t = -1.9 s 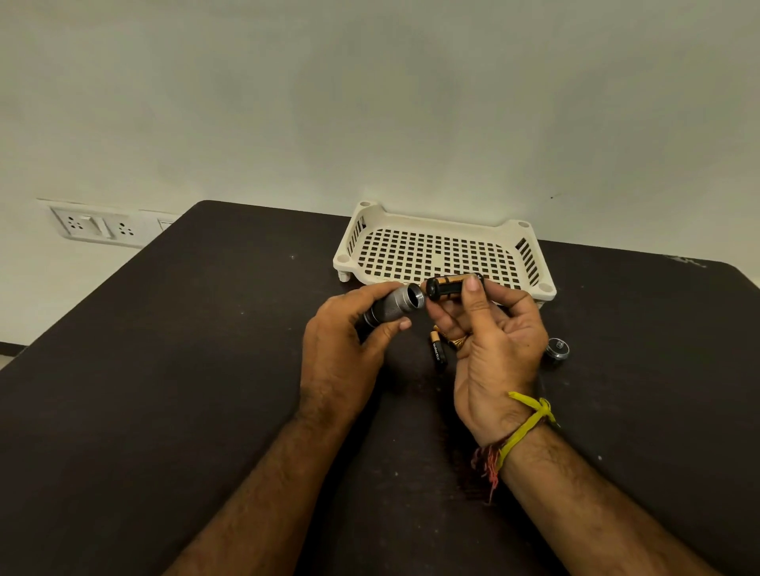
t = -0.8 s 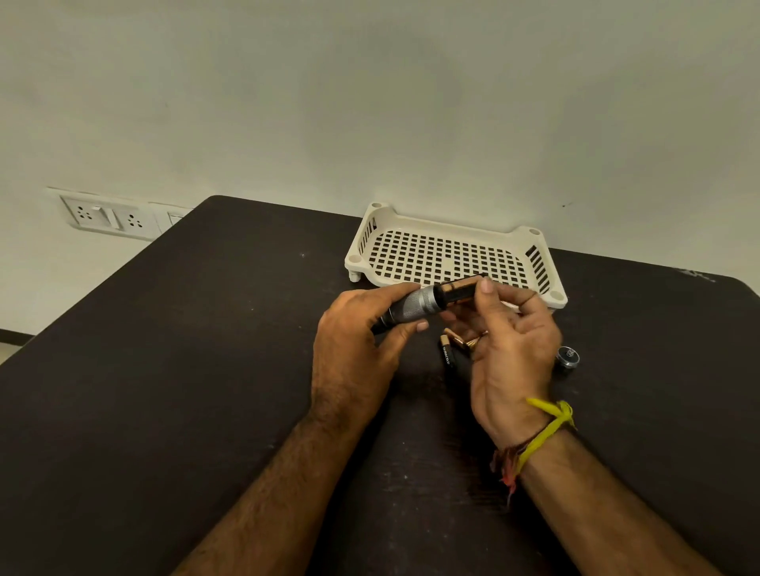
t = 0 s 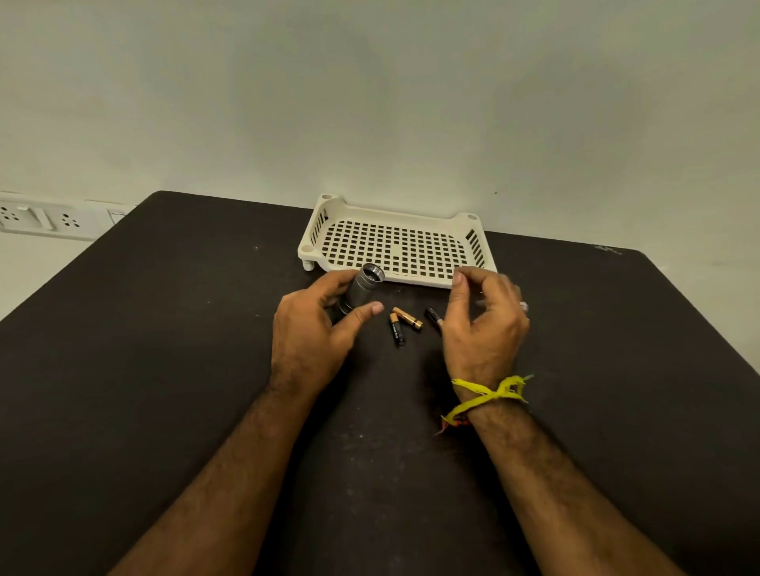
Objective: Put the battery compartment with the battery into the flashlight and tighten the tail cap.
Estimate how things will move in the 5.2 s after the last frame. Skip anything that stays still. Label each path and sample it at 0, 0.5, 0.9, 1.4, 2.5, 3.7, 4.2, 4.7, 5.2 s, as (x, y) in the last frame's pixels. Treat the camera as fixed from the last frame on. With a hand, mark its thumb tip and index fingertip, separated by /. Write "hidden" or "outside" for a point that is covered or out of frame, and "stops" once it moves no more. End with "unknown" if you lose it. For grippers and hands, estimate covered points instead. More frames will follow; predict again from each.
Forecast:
silver flashlight: (357, 291) (375, 302) (370, 295) (373, 306) stops
silver tail cap: (495, 323) (496, 322) (471, 291) (427, 290) (421, 310) (420, 309) (425, 313) (418, 303) (421, 305)
left hand: (383, 307)/(361, 265) (397, 320)/(379, 280) (386, 311)/(377, 270) (395, 321)/(381, 288) (381, 319)/(370, 296) (380, 318)/(362, 284) (379, 319)/(364, 284) (376, 314)/(365, 286) (382, 319)/(369, 286)
right hand: (464, 280)/(462, 276) (487, 320)/(487, 301) (454, 287)/(468, 277) (417, 296)/(435, 283) (421, 300)/(417, 300) (415, 306)/(418, 287) (419, 301)/(417, 302) (410, 311)/(414, 298) (409, 311)/(414, 292)

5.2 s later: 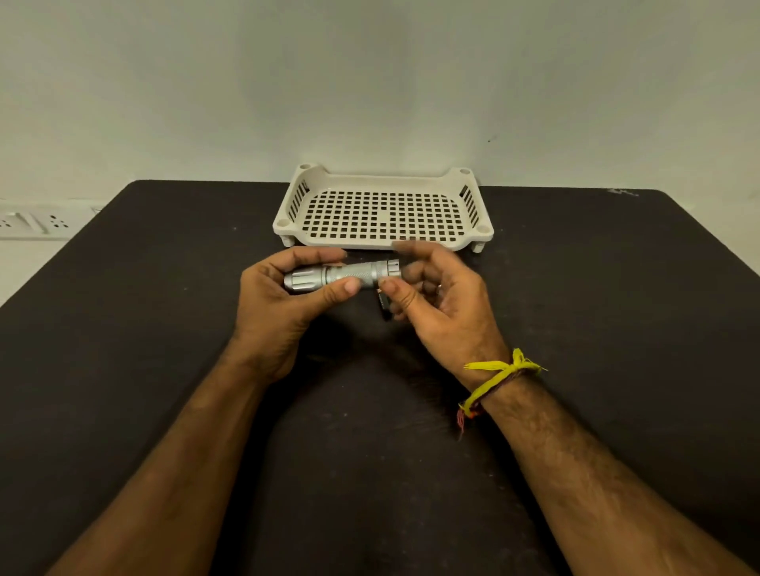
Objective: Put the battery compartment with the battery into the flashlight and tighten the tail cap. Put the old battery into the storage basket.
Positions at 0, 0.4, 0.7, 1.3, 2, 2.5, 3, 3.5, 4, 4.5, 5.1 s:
silver flashlight: (342, 276) (340, 277) (339, 278) (339, 277) (352, 280) (260, 230) (212, 220) (204, 205) (205, 217) stops
silver tail cap: (394, 270) (391, 272) (388, 271) (389, 271) (396, 266) (256, 196) (208, 194) (200, 177) (188, 180) stops
black and copper battery: (385, 304) (385, 304) (385, 304) (385, 304) (385, 304) (385, 304) (385, 304) (385, 304) (385, 304) (347, 293) (339, 271)
black and copper battery: hidden hidden hidden hidden hidden hidden hidden hidden (426, 289) (426, 289) (417, 261)
left hand: (354, 289)/(342, 255) (353, 290)/(340, 258) (351, 291)/(337, 256) (357, 287)/(340, 255) (364, 295)/(353, 267) (281, 236)/(267, 232) (236, 226)/(200, 218) (230, 213)/(200, 206) (340, 261)/(332, 259) (366, 286)/(347, 283) (342, 263)/(335, 250)
right hand: (386, 279)/(391, 257) (385, 272)/(388, 267) (382, 279)/(385, 259) (384, 266)/(387, 261) (395, 264)/(394, 257) (410, 255)/(409, 253) (376, 274)/(387, 266) (381, 268)/(388, 262) (471, 270)/(458, 244) (383, 273)/(404, 267) (390, 282)/(399, 282)

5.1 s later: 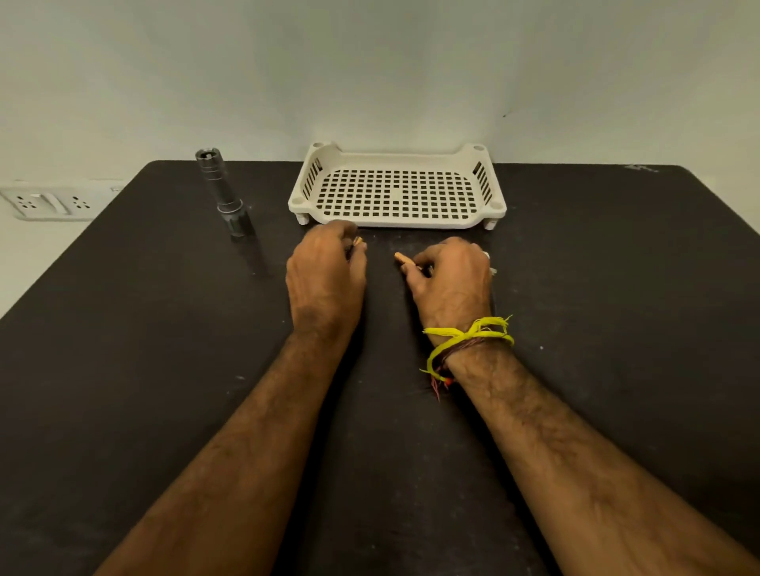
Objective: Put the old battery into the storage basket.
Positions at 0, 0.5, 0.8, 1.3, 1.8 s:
black and copper battery: (355, 245) (344, 193) (350, 185) hidden hidden
black and copper battery: (407, 261) (409, 221) (405, 190) (422, 204) hidden
black and copper battery: (432, 234) (425, 211) (420, 178) (425, 196) hidden
left hand: (358, 237)/(351, 225) (354, 188)/(341, 164) (358, 181)/(346, 157) (347, 170)/(332, 147) (353, 171)/(346, 143)
right hand: (405, 256)/(414, 257) (409, 225)/(420, 216) (405, 189)/(414, 185) (447, 171)/(448, 152) (436, 175)/(441, 148)

